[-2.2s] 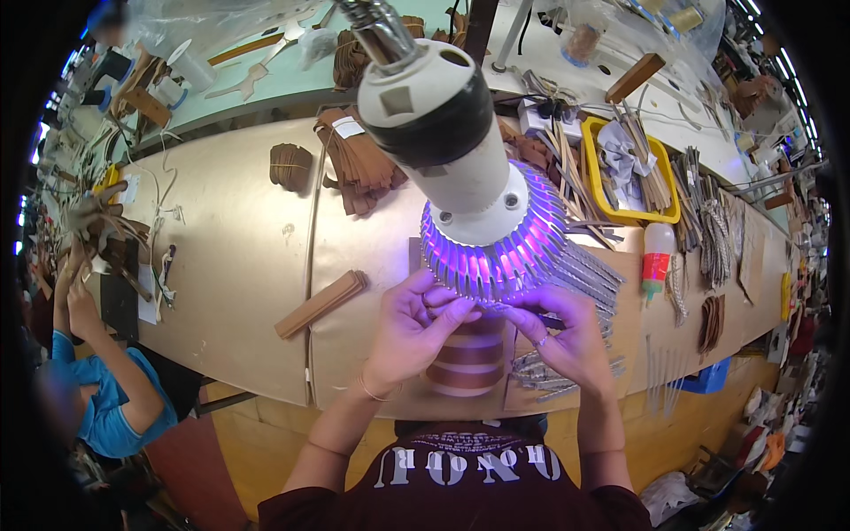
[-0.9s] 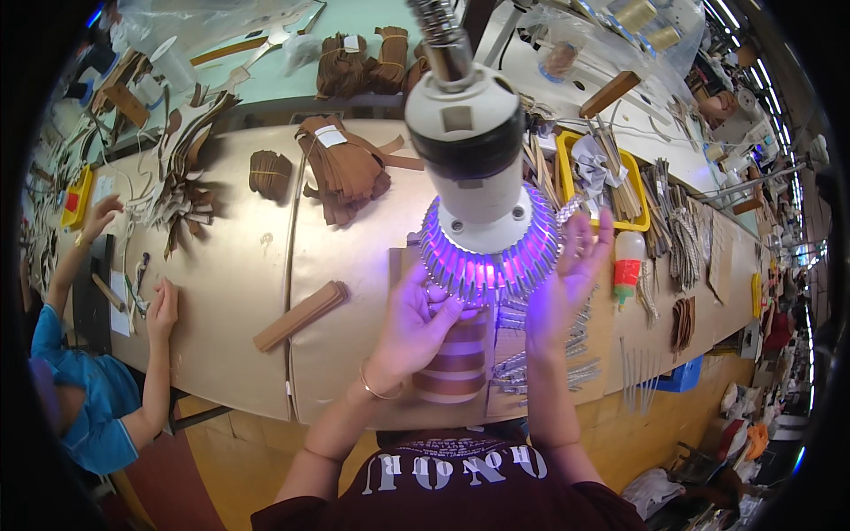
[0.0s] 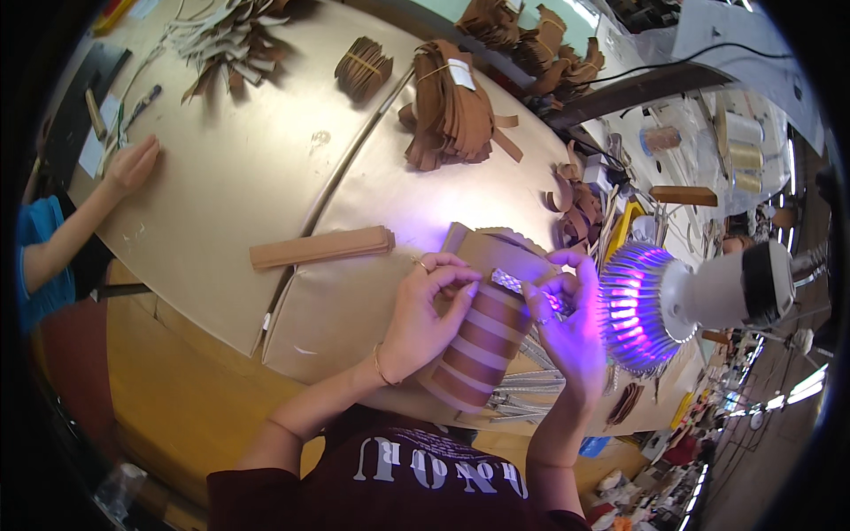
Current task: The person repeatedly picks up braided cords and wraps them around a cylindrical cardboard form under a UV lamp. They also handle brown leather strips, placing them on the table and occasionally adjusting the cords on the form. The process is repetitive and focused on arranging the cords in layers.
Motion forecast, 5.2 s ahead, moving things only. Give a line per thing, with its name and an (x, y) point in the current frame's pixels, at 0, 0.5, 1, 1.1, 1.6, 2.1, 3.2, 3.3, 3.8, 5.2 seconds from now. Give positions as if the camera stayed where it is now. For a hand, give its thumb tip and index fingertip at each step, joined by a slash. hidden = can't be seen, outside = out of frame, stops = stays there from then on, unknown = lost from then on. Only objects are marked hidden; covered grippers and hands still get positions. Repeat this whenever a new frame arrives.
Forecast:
UV lamp: (680, 299) (680, 299) (697, 292) (690, 286) (669, 241) (671, 257) stops
silver braided cord: (542, 296) (490, 262) (496, 287) (498, 287) (517, 288) (533, 290) (539, 294) (552, 295) (558, 306) (491, 288)
left hand: (473, 289)/(476, 273) (481, 309)/(493, 290) (675, 375)/(691, 245) (666, 357)/(684, 245) (641, 335)/(657, 189) (454, 289)/(464, 275) (465, 311)/(490, 280) (460, 307)/(484, 277) (439, 298)/(455, 276) (413, 288)/(439, 263)
right hand: (530, 287)/(555, 261) (526, 288)/(555, 260) (531, 291)/(553, 267) (529, 289)/(550, 265) (528, 286)/(543, 263) (529, 286)/(543, 285) (541, 304)/(565, 284) (551, 323)/(570, 305) (548, 307)/(546, 310) (512, 290)/(507, 294)

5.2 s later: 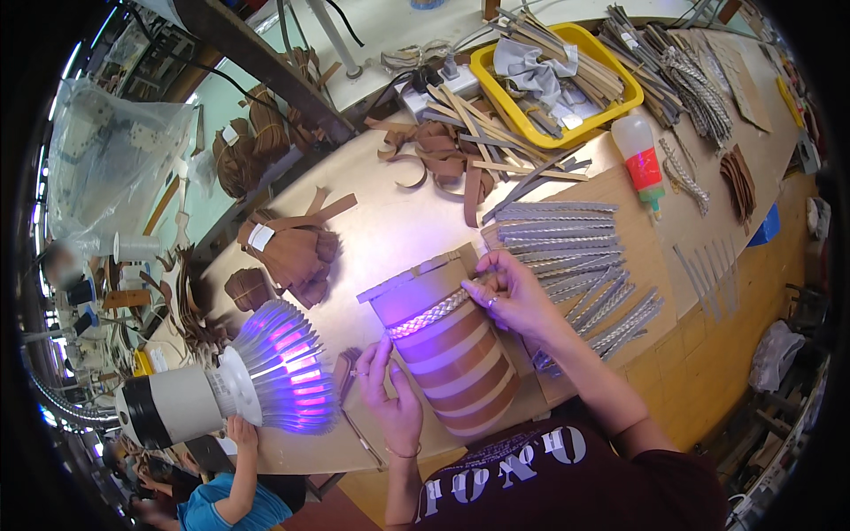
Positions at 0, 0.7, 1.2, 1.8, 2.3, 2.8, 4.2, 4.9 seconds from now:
silver braided cord: (433, 313) (426, 303) (410, 312) (422, 276) stops
silver braided cord: hidden hidden hidden hidden hidden hidden (552, 253) (513, 365)
left hand: (393, 366)/(386, 337) (368, 345)/(365, 323) (388, 358)/(360, 329) (466, 402)/(451, 363) outside (495, 425)/(507, 412) (498, 366)/(471, 319) (485, 386)/(420, 323)
right hand: (464, 283)/(473, 281) (470, 274)/(465, 271) (458, 268)/(461, 226) (478, 235)/(483, 207) (583, 240)/(584, 230) (559, 266)/(559, 250) (561, 260)/(561, 253) (532, 362)/(531, 349)

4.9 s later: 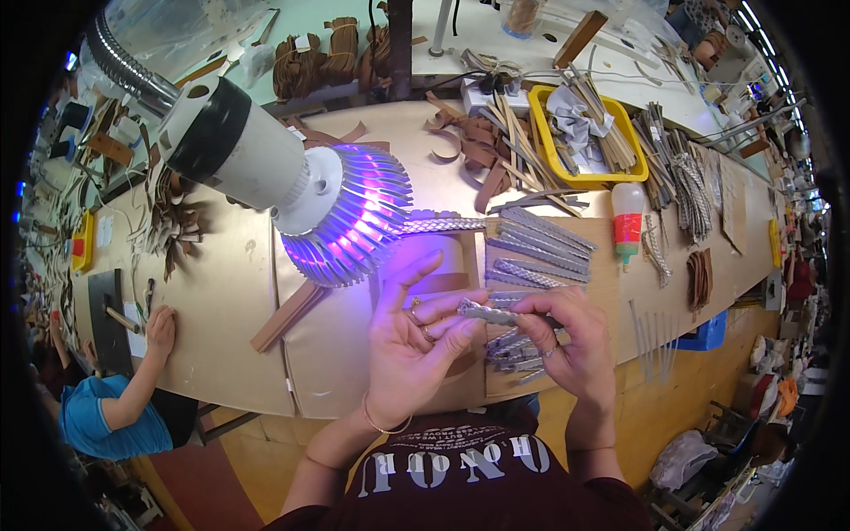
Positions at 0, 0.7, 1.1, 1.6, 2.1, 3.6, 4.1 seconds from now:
silver braided cord: (502, 316) (494, 317) (475, 306) (473, 304) (467, 283) (446, 274) (445, 274)
left hand: (474, 326)/(432, 254) (465, 314)/(449, 281) (437, 289)/(427, 253) (406, 303)/(408, 282) (400, 295)/(397, 281) (416, 308)/(409, 284) (416, 308)/(409, 285)
right hand: (517, 321)/(519, 308) (488, 324)/(501, 318) (472, 303)/(476, 313) (472, 297)/(473, 294) (448, 279)/(464, 261) (444, 267)/(461, 246) (442, 269)/(457, 248)

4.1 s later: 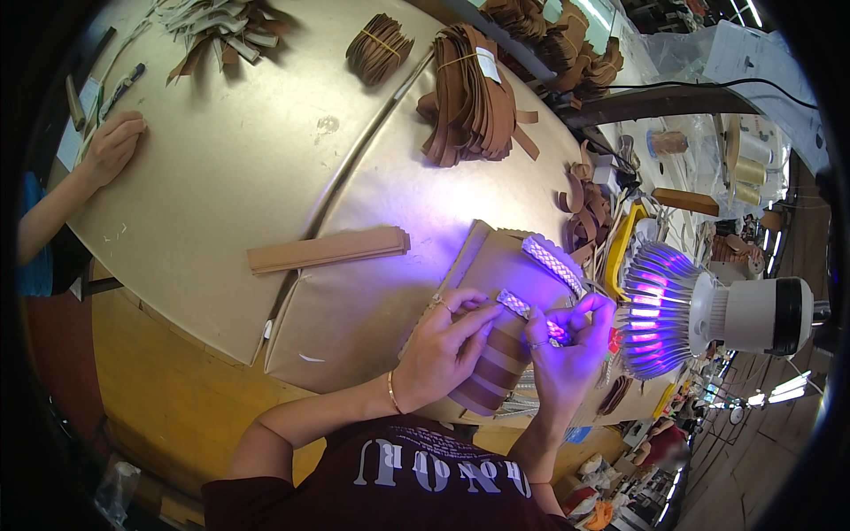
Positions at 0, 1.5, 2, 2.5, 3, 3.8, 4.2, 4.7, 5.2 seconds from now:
silver braided cord: (542, 321) (543, 322) (551, 327) (561, 332) (548, 327) (529, 320) (523, 317) (516, 316) (539, 319)
left hand: (485, 327)/(499, 306) (482, 329)/(501, 297) (467, 319)/(496, 294) (460, 310)/(471, 289) (447, 305)/(469, 278) (435, 303)/(460, 276) (436, 304)/(453, 276) (430, 309)/(452, 281) (435, 288)/(465, 261)
right hand: (535, 312)/(571, 312) (535, 312)/(575, 313) (554, 331)/(562, 333) (543, 328)/(542, 335) (521, 320)/(516, 321) (508, 311)/(494, 320) (502, 306)/(488, 317) (500, 306)/(498, 316) (528, 303)/(514, 301)

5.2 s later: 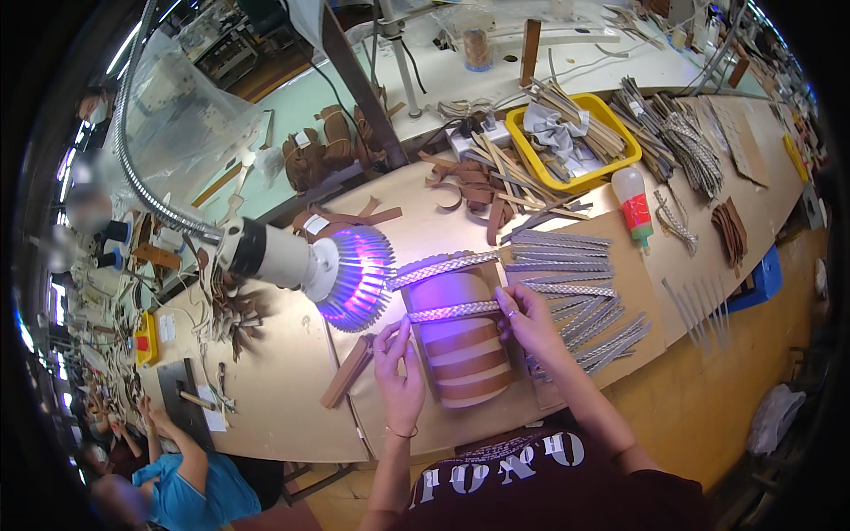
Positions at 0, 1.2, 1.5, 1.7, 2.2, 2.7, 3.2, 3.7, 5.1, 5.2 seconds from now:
silver braided cord: (456, 311) (442, 275) (449, 272) stops
silver braided cord: hidden hidden hidden hidden hidden (546, 268) (554, 263) (473, 319) (459, 323) (459, 323)
brown leather strip: (456, 315) (445, 278) hidden hidden hidden hidden hidden hidden hidden hidden
brown leather strip: (462, 340) (462, 340) (462, 340) (460, 342) (451, 321) (456, 327) (456, 327) (456, 327) hidden hidden
left hand: (408, 347)/(407, 318) (406, 294)/(400, 276) (401, 322)/(398, 308) (433, 355)/(429, 347) (409, 339)/(397, 324) (367, 344)/(361, 329) (445, 344)/(445, 330) (432, 332)/(433, 317) (463, 359)/(449, 337) (465, 361)/(450, 337)
right hand: (495, 290)/(493, 296) (482, 244)/(481, 245) (503, 279)/(510, 268) (493, 341)/(502, 324) (491, 314)/(498, 299) (560, 271)/(565, 261) (572, 264)/(573, 257) (500, 319)/(497, 298) (455, 324)/(457, 308) (455, 323)/(457, 306)

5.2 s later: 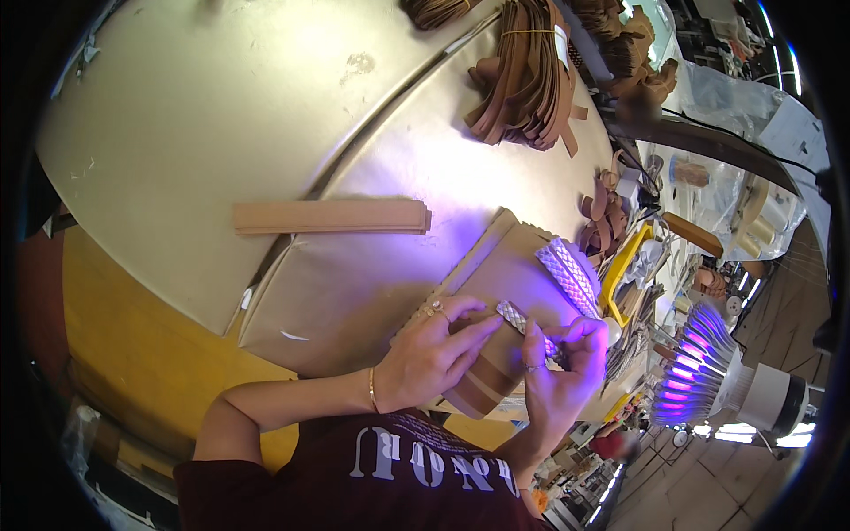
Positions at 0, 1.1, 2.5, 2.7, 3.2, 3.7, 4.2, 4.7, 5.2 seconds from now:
silver braided cord: (534, 332) (535, 327) (514, 318) (506, 313) (483, 295) (472, 288) (469, 291) (491, 283) (530, 266)
brown leather strip: hidden hidden hidden hidden hidden hidden hidden (477, 277) (518, 260)
left hand: (474, 342)/(499, 319) (474, 337)/(502, 311) (447, 304)/(463, 281) (444, 302)/(465, 275) (427, 291)/(450, 264) (413, 285)/(438, 256) (413, 288)/(439, 262) (429, 269)/(464, 247) (458, 274)/(482, 247)
right hand: (529, 326)/(564, 334) (529, 322)/(570, 326) (543, 336)/(534, 340) (532, 331)/(527, 333) (516, 312)/(495, 315) (508, 300)/(484, 311) (505, 298)/(494, 316) (523, 298)/(510, 290) (564, 301)/(548, 286)

